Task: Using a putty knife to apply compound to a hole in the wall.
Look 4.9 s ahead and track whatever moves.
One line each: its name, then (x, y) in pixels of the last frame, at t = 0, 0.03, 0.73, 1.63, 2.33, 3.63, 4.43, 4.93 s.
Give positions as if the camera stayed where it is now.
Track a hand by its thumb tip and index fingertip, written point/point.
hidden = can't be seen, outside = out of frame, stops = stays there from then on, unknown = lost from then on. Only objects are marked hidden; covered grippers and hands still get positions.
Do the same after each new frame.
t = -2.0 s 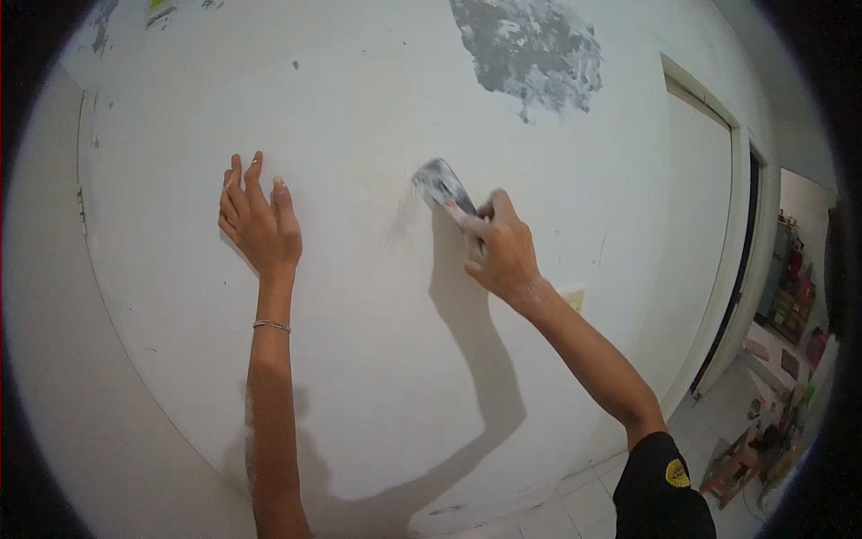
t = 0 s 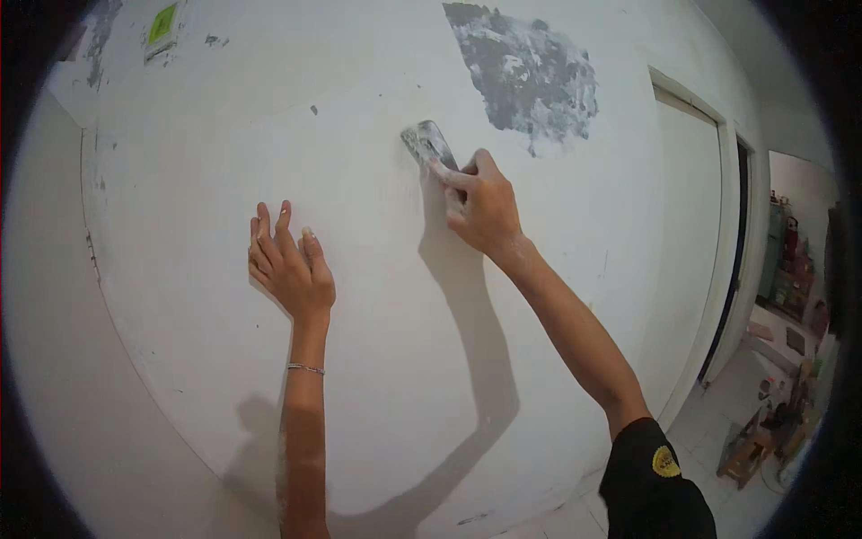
metal putty knife with dark handle: (435, 155) (435, 155) (431, 127) (430, 148) (451, 114) (435, 116) (494, 367) (494, 347)
right hand: (462, 213)/(441, 180) (461, 206)/(439, 172) (452, 193)/(434, 149) (450, 190)/(425, 157) (470, 160)/(450, 132) (450, 165)/(431, 128) (502, 389)/(497, 374) (551, 529)/(556, 534)

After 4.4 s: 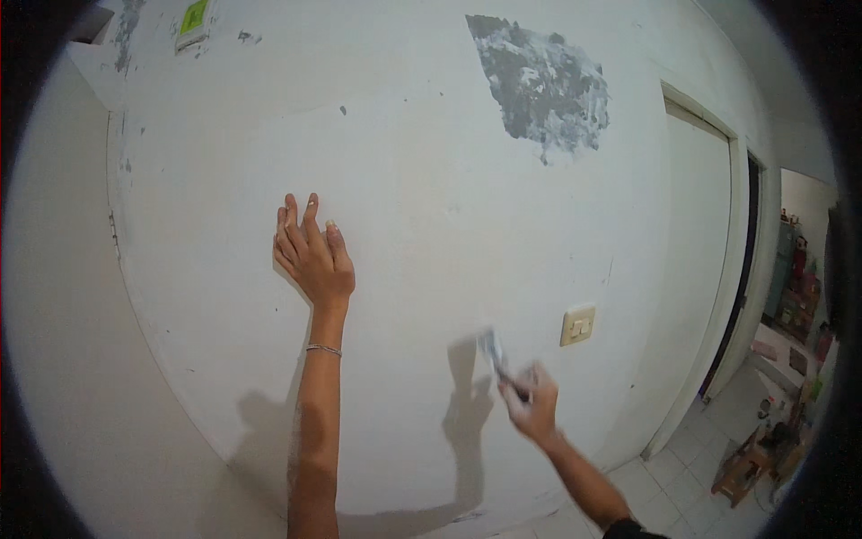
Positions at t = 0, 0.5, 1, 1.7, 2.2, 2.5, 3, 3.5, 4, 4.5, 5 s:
metal putty knife with dark handle: (498, 362) (499, 343) (500, 321) (496, 327) (489, 300) (486, 317) (470, 282) (468, 292) (463, 309) (434, 281) (438, 319)
right hand: (505, 384)/(501, 369) (543, 529)/(548, 535) (505, 355)/(504, 327) (501, 349)/(493, 320) (500, 340)/(495, 305) (493, 338)/(481, 305) (493, 336)/(478, 297) (489, 342)/(473, 301) (477, 345)/(461, 303) (468, 343)/(449, 304) (451, 346)/(431, 311)

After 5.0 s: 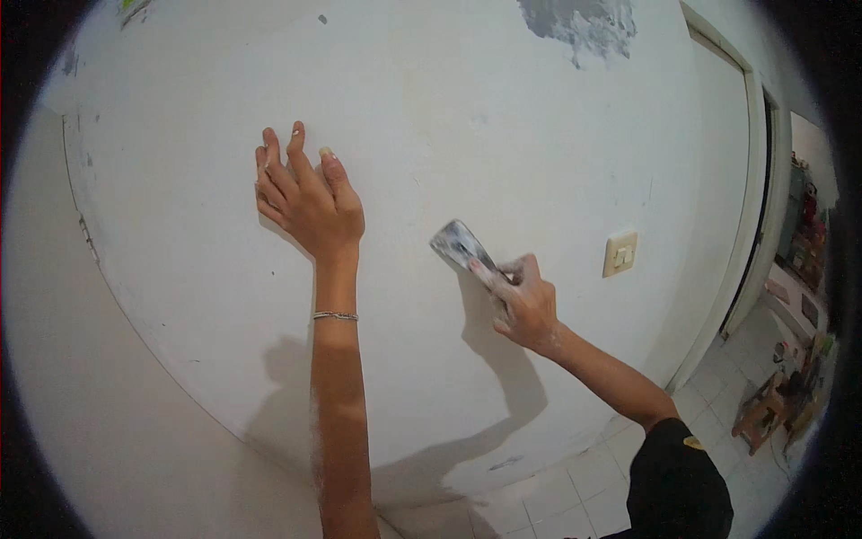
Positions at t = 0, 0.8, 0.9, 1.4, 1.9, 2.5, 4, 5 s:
metal putty knife with dark handle: (469, 256) (452, 201) (452, 204) (447, 192) (462, 196) (455, 170) (429, 90) (450, 88)
right hand: (486, 287)/(462, 248) (487, 255)/(463, 215) (485, 257)/(460, 216) (472, 250)/(452, 205) (479, 238)/(460, 188) (478, 221)/(455, 169) (443, 142)/(426, 87) (468, 161)/(460, 96)

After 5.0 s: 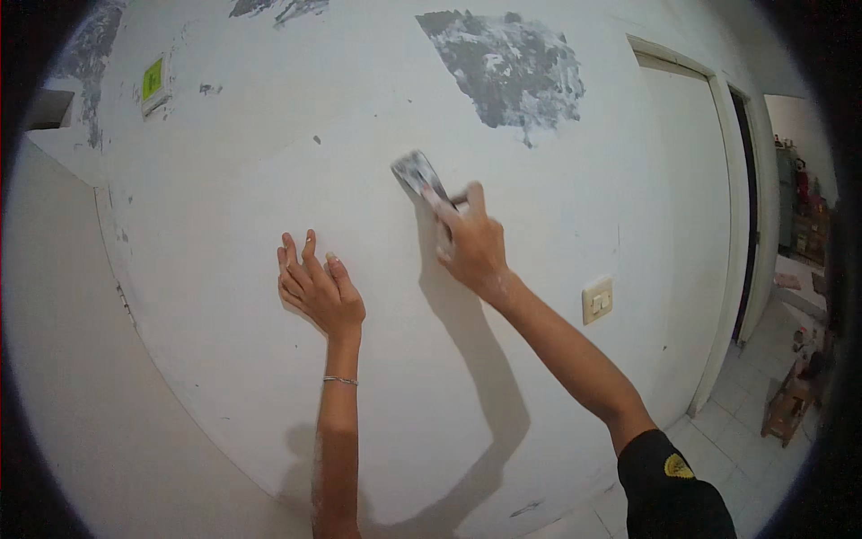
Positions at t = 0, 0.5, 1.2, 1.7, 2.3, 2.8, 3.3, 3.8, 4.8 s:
metal putty knife with dark handle: (426, 185) (404, 159) (412, 207) (447, 205) (427, 134) (445, 207) (464, 260) (450, 247) (410, 178)
right hand: (448, 244)/(434, 192) (432, 207)/(410, 165) (435, 263)/(420, 214) (472, 256)/(455, 216) (446, 170)/(429, 138) (464, 253)/(446, 210) (479, 294)/(462, 264) (475, 300)/(458, 263) (431, 224)/(415, 186)

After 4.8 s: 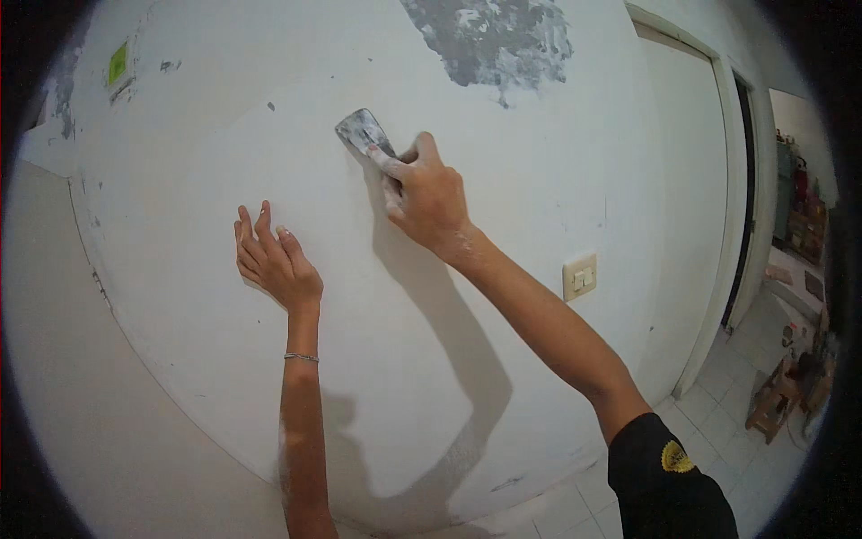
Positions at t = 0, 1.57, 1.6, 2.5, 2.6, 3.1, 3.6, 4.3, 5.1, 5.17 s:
metal putty knife with dark handle: (372, 143) (458, 269) (451, 262) (440, 240) (444, 244) (430, 245) (456, 226) (516, 274) (462, 211) (447, 192)
right hand: (395, 191)/(377, 150) (466, 307)/(452, 266) (465, 306)/(450, 265) (464, 286)/(447, 256) (455, 277)/(441, 244) (456, 290)/(433, 256) (472, 265)/(456, 234) (521, 305)/(514, 279) (481, 252)/(468, 216) (472, 242)/(458, 209)

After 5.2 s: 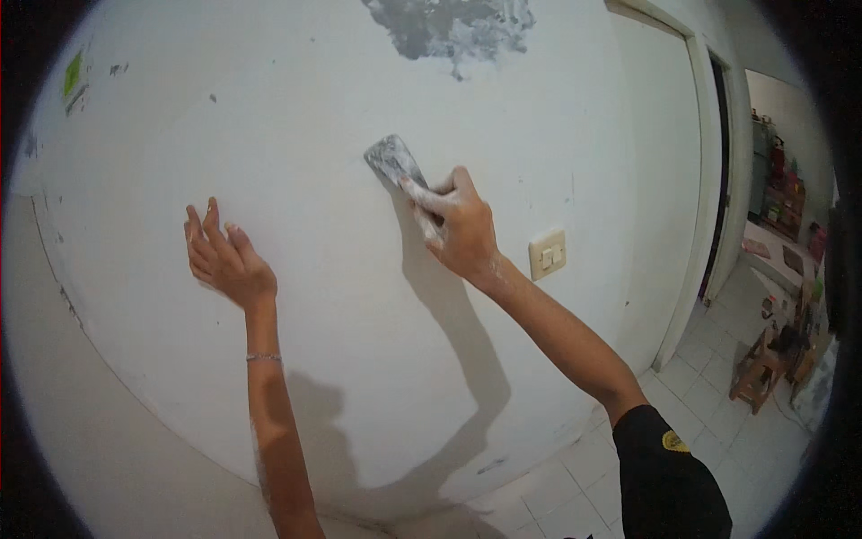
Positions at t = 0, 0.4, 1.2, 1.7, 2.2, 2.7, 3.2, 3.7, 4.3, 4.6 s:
metal putty knife with dark handle: (401, 172) (430, 218) (407, 237) (382, 238) (395, 286) (365, 242) (357, 217) (363, 240) (325, 196) (460, 386)
right hand: (430, 223)/(413, 190) (451, 261)/(431, 228) (434, 272)/(413, 247) (419, 281)/(388, 253) (414, 300)/(386, 281) (400, 279)/(365, 251) (391, 261)/(368, 238) (377, 256)/(358, 229) (351, 232)/(326, 199) (482, 409)/(463, 392)

